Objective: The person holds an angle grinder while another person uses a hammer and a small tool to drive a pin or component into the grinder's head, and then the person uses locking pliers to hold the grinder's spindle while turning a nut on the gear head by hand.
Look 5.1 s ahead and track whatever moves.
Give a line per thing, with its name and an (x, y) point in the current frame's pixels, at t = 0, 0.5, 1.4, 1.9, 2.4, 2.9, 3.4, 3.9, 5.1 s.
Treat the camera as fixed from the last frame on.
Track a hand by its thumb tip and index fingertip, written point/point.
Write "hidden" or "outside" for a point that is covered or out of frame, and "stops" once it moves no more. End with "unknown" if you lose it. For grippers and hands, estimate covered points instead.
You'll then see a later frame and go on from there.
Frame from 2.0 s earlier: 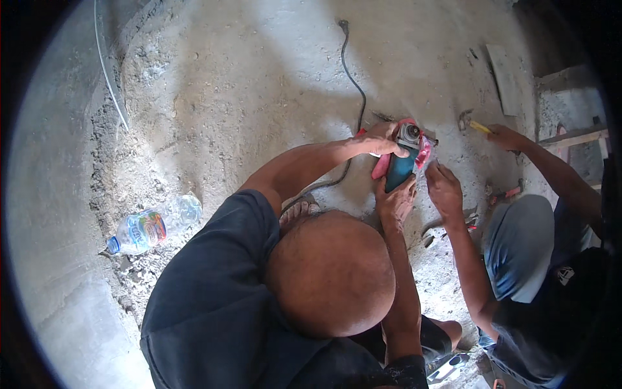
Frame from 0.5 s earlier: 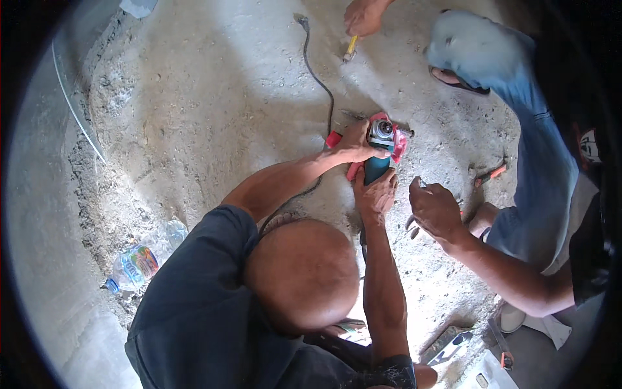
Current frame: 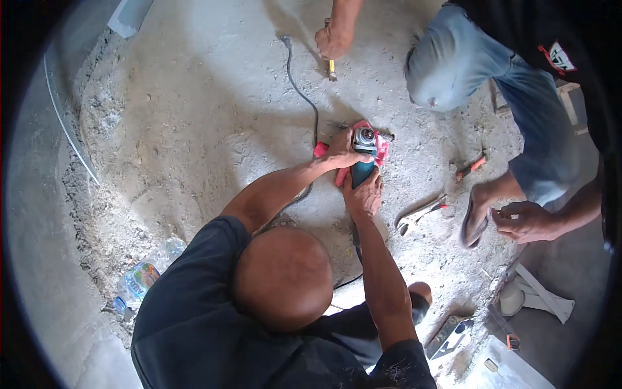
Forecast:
teal angle grinder: (362, 171) (362, 169) (364, 171) (362, 172) (355, 169) (355, 167) (354, 165) (351, 164) (349, 162)
left hand: (371, 160)/(360, 135) (370, 157)/(358, 135) (369, 157)/(361, 138) (370, 159)/(362, 130) (366, 156)/(357, 129) (365, 155)/(363, 144) (362, 155)/(359, 139) (357, 153)/(355, 128) (356, 148)/(355, 134)

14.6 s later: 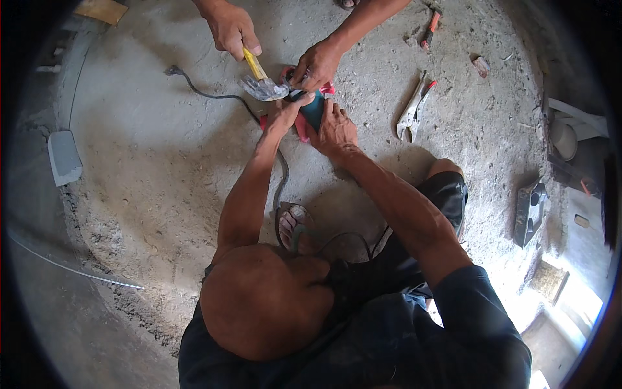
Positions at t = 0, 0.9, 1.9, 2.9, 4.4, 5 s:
silver locking pliers: (413, 109) (413, 109) (413, 109) (413, 109) (435, 133) (412, 127)
left hand: (313, 94)/(301, 82) (309, 94)/(293, 82) (312, 92)/(297, 80) (310, 94)/(294, 84) (312, 95)/(286, 81) (391, 146)/(399, 157)
right hand: (309, 128)/(327, 105) (307, 126)/(327, 102) (306, 128)/(326, 105) (308, 124)/(328, 100) (459, 137)/(459, 129) (417, 159)/(394, 152)

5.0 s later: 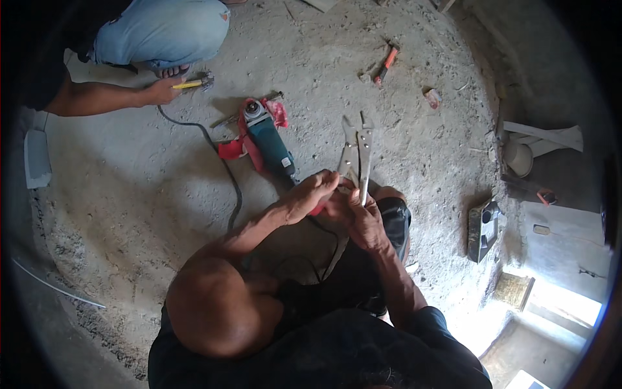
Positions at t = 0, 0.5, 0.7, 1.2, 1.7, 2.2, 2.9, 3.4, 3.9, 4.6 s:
teal angle grinder: (271, 146) (271, 146) (271, 146) (271, 146) (271, 146) (271, 146) (271, 146) (272, 146) (273, 140) (293, 192)
silver locking pliers: (355, 159) (341, 160) (336, 170) (306, 185) (303, 183) (300, 178) (299, 184) (323, 142) (282, 120) (326, 149)
pink rag: (248, 146) (248, 146) (248, 146) (248, 146) (248, 146) (248, 146) (248, 146) (248, 146) (248, 146) (232, 184)
left hand: (334, 176)/(343, 186) (335, 194)/(329, 180) (319, 165)/(327, 170) (307, 152)/(332, 176) (305, 150)/(330, 171) (318, 177)/(328, 190) (313, 169)/(327, 188) (263, 139)/(247, 137) (264, 138)/(257, 133) (199, 171)/(211, 190)
right hand: (359, 187)/(338, 181) (336, 201)/(321, 190) (341, 206)/(316, 199) (316, 217)/(286, 219) (330, 195)/(294, 229) (305, 214)/(301, 240) (303, 213)/(279, 221) (312, 162)/(315, 165) (264, 160)/(294, 138) (302, 213)/(320, 193)

